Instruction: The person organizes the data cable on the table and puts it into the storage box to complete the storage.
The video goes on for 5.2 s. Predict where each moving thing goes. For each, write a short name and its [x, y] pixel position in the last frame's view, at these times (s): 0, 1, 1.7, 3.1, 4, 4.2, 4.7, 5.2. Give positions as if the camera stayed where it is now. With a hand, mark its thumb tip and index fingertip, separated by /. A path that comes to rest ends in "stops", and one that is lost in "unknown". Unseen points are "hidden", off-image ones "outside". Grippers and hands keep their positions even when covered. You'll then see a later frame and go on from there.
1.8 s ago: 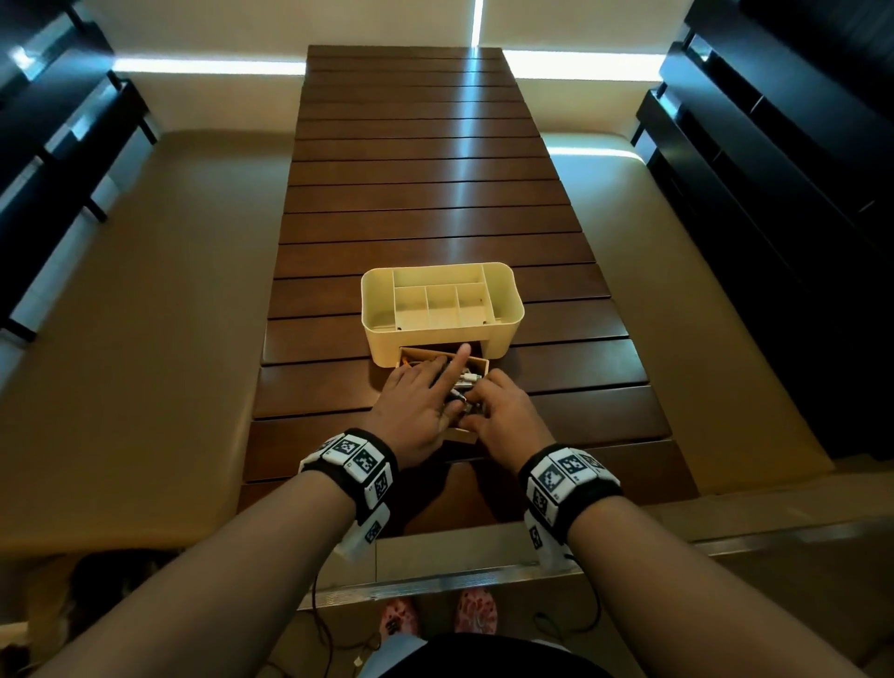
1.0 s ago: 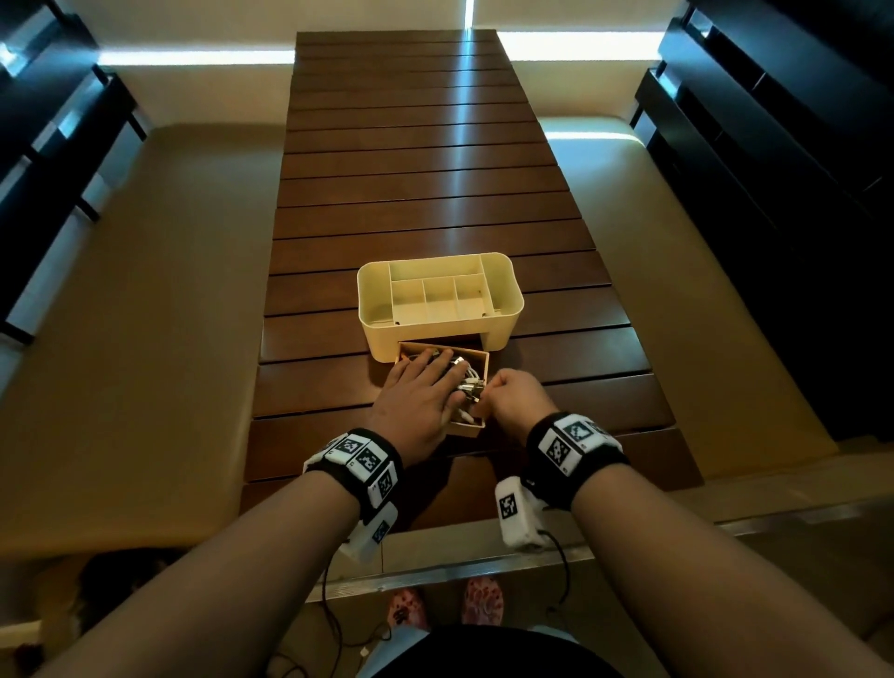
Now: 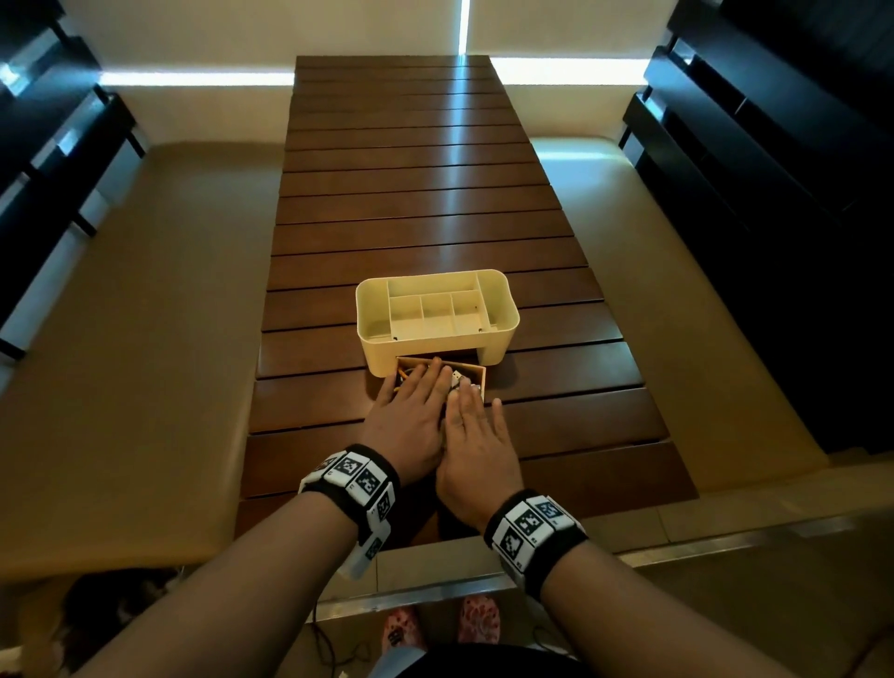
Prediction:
bundle of data cables: [457, 379] [416, 401] [420, 402] [431, 413] [442, 396] [448, 404] stops
left hand: [453, 411]/[450, 366] [402, 427]/[393, 396] [406, 412]/[392, 415] [446, 436]/[441, 362] [447, 408]/[444, 362] [445, 401]/[446, 364] [444, 408]/[439, 363] [449, 404]/[453, 371]
right hand: [442, 449]/[452, 386] [419, 421]/[432, 373] [414, 432]/[435, 381] [440, 410]/[432, 381] [452, 403]/[450, 369] [457, 396]/[453, 366] [464, 402]/[462, 371] [464, 402]/[462, 374]

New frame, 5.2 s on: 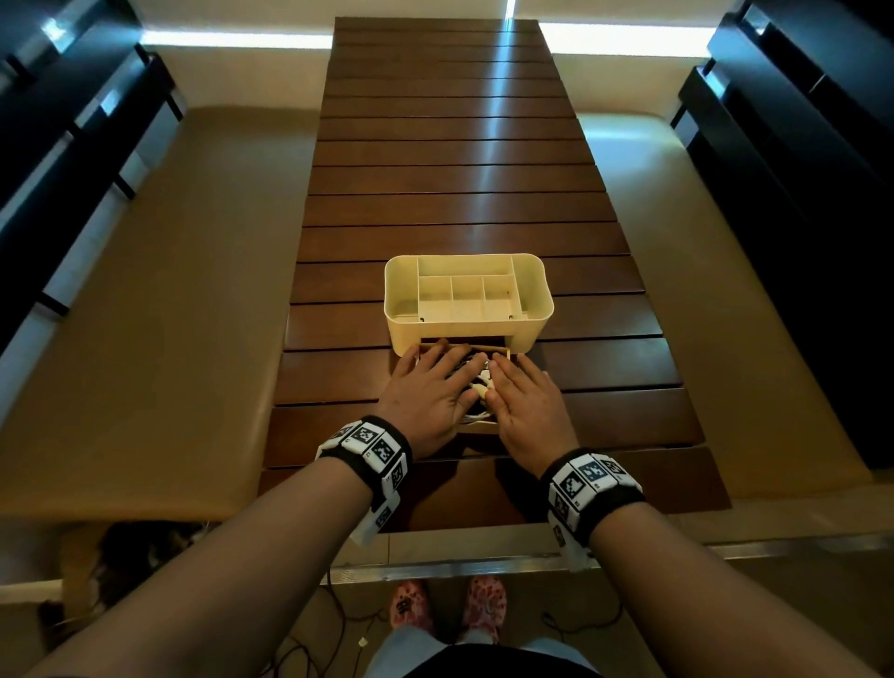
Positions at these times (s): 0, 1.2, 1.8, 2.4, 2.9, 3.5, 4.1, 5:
yellow plastic organizer box: [468, 301] [468, 301] [468, 301] [468, 301] [468, 301] [465, 298] [461, 311] [465, 331]
bundle of data cables: [479, 387] [464, 371] [460, 371] [466, 387] [467, 382] [474, 383] [477, 386] [480, 398]
left hand: [475, 391]/[481, 357] [479, 420]/[466, 373] [468, 403]/[472, 365] [456, 393]/[452, 347] [469, 402]/[452, 357] [495, 425]/[453, 358] [450, 423]/[447, 364] [455, 432]/[453, 373]
right hand: [491, 390]/[489, 361] [483, 390]/[475, 355] [482, 396]/[470, 358] [481, 390]/[468, 358] [480, 390]/[474, 367] [509, 334]/[505, 319] [504, 342]/[502, 348] [512, 379]/[500, 356]

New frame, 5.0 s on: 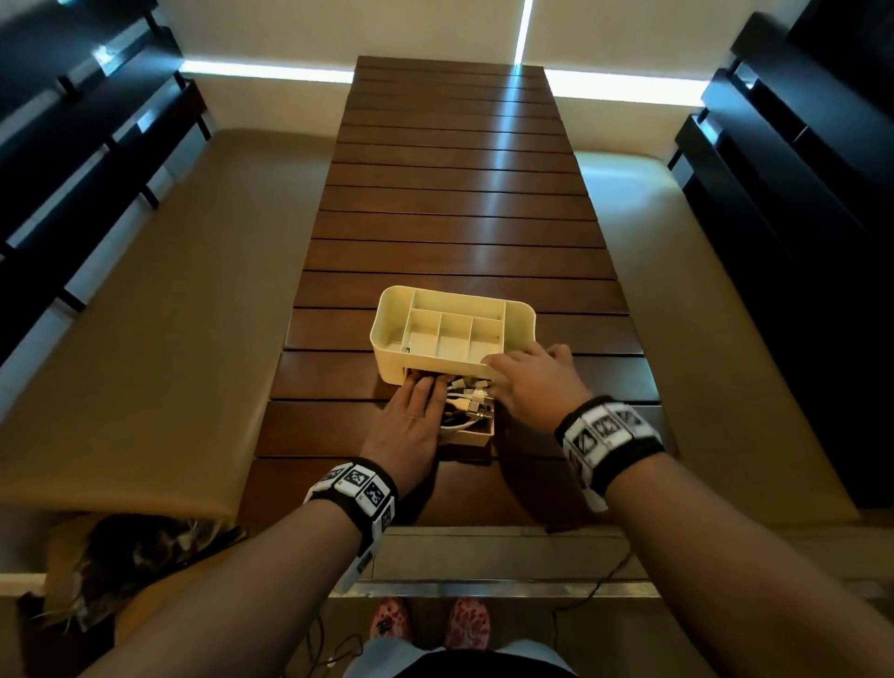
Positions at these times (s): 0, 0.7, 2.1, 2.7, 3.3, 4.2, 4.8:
bundle of data cables: [464, 401] [437, 404] [439, 401] [443, 397] [451, 392] [461, 389] [461, 389]
left hand: [438, 432]/[440, 377] [429, 381]/[425, 329] [432, 382]/[427, 314] [433, 387]/[428, 316] [433, 387]/[430, 315] [444, 387]/[435, 311] [452, 400]/[436, 309]
right hand: [494, 383]/[485, 362] [469, 453]/[450, 398] [467, 423]/[462, 391] [478, 416]/[472, 396] [489, 410]/[471, 395] [485, 388]/[497, 345] [477, 401]/[491, 368]

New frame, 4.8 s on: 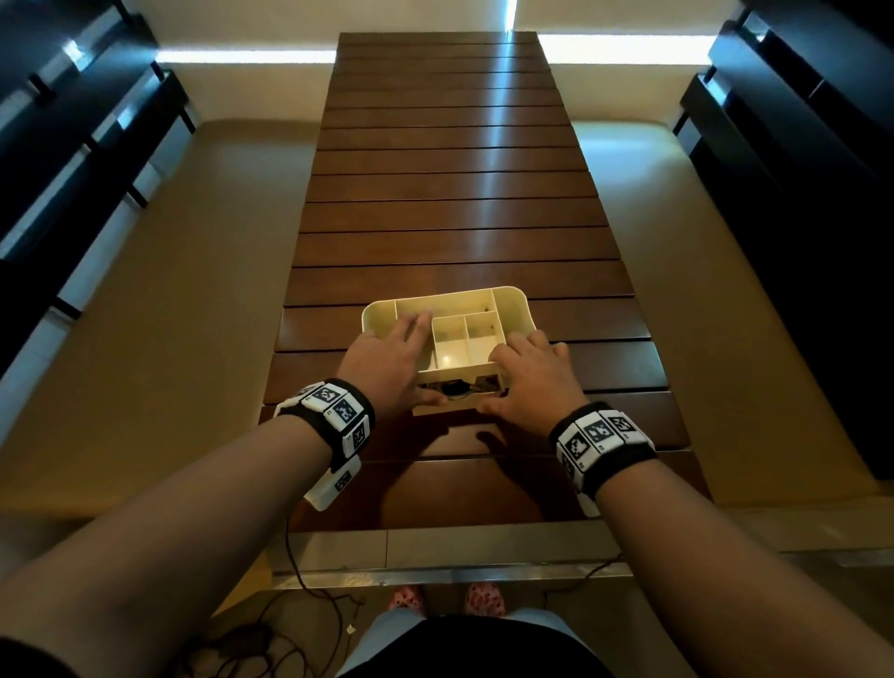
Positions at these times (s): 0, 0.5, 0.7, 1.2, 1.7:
left hand: [449, 398]/[427, 304] [434, 397]/[430, 314] [436, 389]/[430, 308] [431, 396]/[430, 296] [416, 374]/[429, 296]
right hand: [475, 398]/[489, 362] [488, 390]/[498, 378] [498, 377]/[501, 368] [489, 383]/[479, 336] [484, 382]/[480, 337]

